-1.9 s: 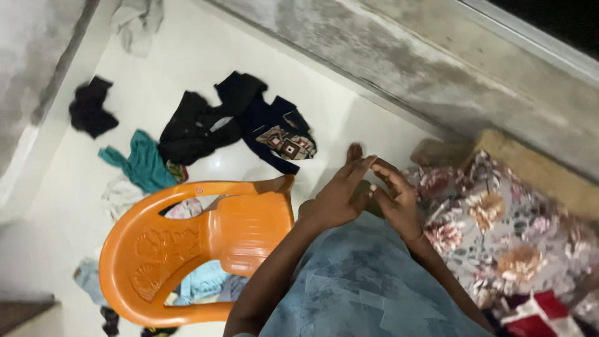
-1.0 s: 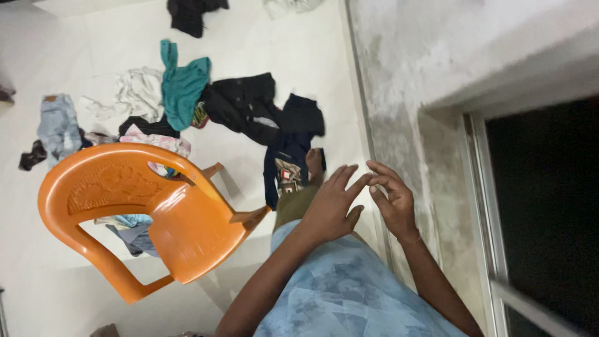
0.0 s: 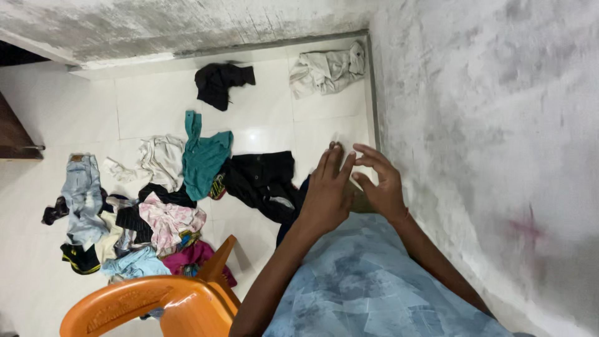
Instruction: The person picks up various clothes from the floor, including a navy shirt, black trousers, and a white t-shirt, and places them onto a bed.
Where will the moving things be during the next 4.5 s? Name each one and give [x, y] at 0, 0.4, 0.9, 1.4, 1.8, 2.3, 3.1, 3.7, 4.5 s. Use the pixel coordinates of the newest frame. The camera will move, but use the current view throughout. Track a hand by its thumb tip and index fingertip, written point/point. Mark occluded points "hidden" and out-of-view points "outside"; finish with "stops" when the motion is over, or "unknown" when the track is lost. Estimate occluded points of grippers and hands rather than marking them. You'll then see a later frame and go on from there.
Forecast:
light grey trousers: [327, 71] [327, 71] [327, 71] [327, 71] [327, 71] [331, 74] [337, 77] [339, 63] outside
left hand: [350, 195]/[351, 156] [345, 87]/[347, 47] [330, 45]/[333, 15] [331, 63]/[332, 43] [328, 75]/[323, 57] [323, 70]/[304, 63] [332, 63]/[326, 63] [331, 42]/[322, 43] outside
right hand: [354, 176]/[354, 164] [350, 66]/[349, 62] [336, 34]/[335, 28] [334, 56]/[334, 51] [342, 66]/[348, 55] [345, 70]/[362, 55] [345, 76]/[347, 77] [349, 60]/[354, 59] outside

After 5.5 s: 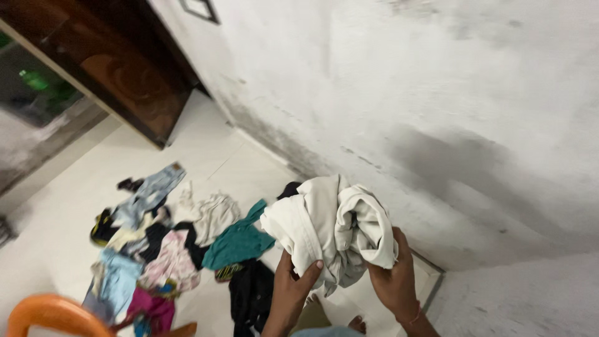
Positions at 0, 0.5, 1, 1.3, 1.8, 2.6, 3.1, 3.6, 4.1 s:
light grey trousers: [329, 229] [270, 236] [249, 279] [245, 334] outside outside outside outside outside
left hand: [320, 261]/[306, 237] [256, 271]/[241, 255] [250, 317]/[232, 314] outside outside outside outside outside outside
right hand: [361, 250]/[374, 227] [287, 240]/[292, 212] [258, 267]/[244, 249] [245, 320]/[224, 305] outside outside outside outside outside

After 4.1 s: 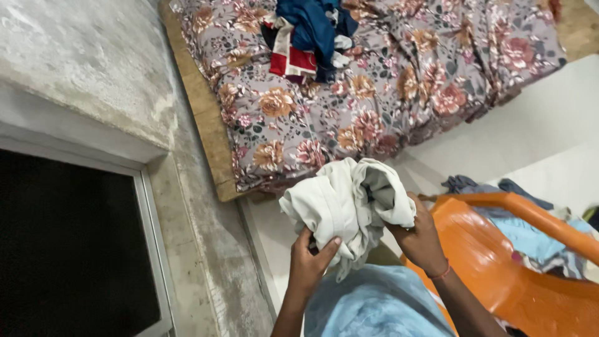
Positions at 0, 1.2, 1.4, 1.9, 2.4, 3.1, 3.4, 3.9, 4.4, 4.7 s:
light grey trousers: [348, 208] [320, 34] [307, 19] [307, 19] [307, 19] hidden hidden hidden hidden hidden
left hand: [338, 241]/[330, 222] outside outside [371, 66]/[379, 48] [428, 144]/[451, 133] [437, 330]/outside outside outside outside outside
right hand: [381, 221]/[386, 204] outside outside [368, 64]/[382, 41] [425, 144]/[460, 127] [435, 318]/outside outside outside outside outside

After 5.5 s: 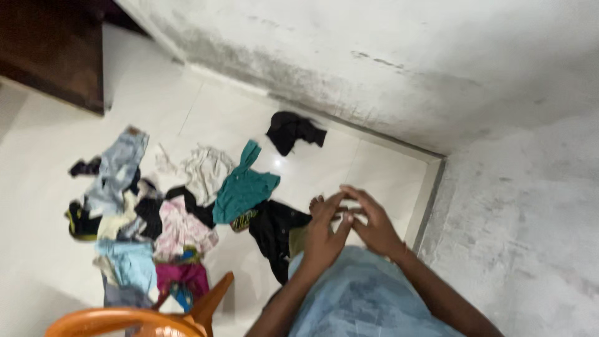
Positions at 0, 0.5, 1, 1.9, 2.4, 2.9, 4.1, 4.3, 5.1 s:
dark charcoal garment: [293, 131] [293, 131] [293, 131] [293, 131] [291, 128] [286, 126] [280, 97] [268, 79] [264, 114]
left hand: [351, 217]/[344, 193] [319, 117]/[309, 99] [295, 93]/[284, 87] [283, 129]/[273, 128] [287, 133]/[278, 134] [286, 127]/[288, 129] [269, 106]/[269, 94] [259, 95]/[251, 80] [268, 147]/[248, 136]
right hand: [346, 214]/[342, 187] [321, 119]/[310, 102] [297, 91]/[288, 84] [300, 124]/[303, 120] [301, 132]/[311, 120] [296, 133]/[297, 131] [297, 109]/[295, 102] [296, 95]/[290, 79] [289, 103]/[261, 84]

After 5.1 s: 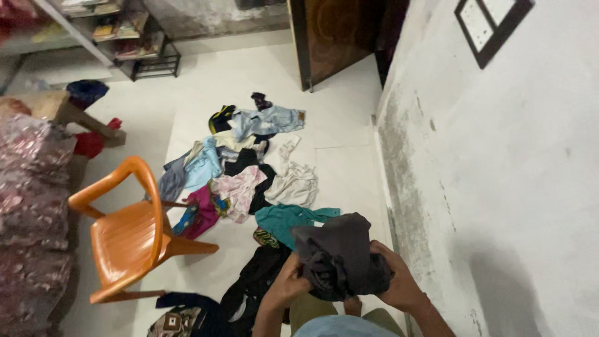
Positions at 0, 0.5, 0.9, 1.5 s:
dark charcoal garment: [341, 257] [271, 333] outside outside
left hand: [309, 280]/[314, 250] outside outside outside
right hand: [361, 284]/[368, 244] outside/[287, 311] outside outside

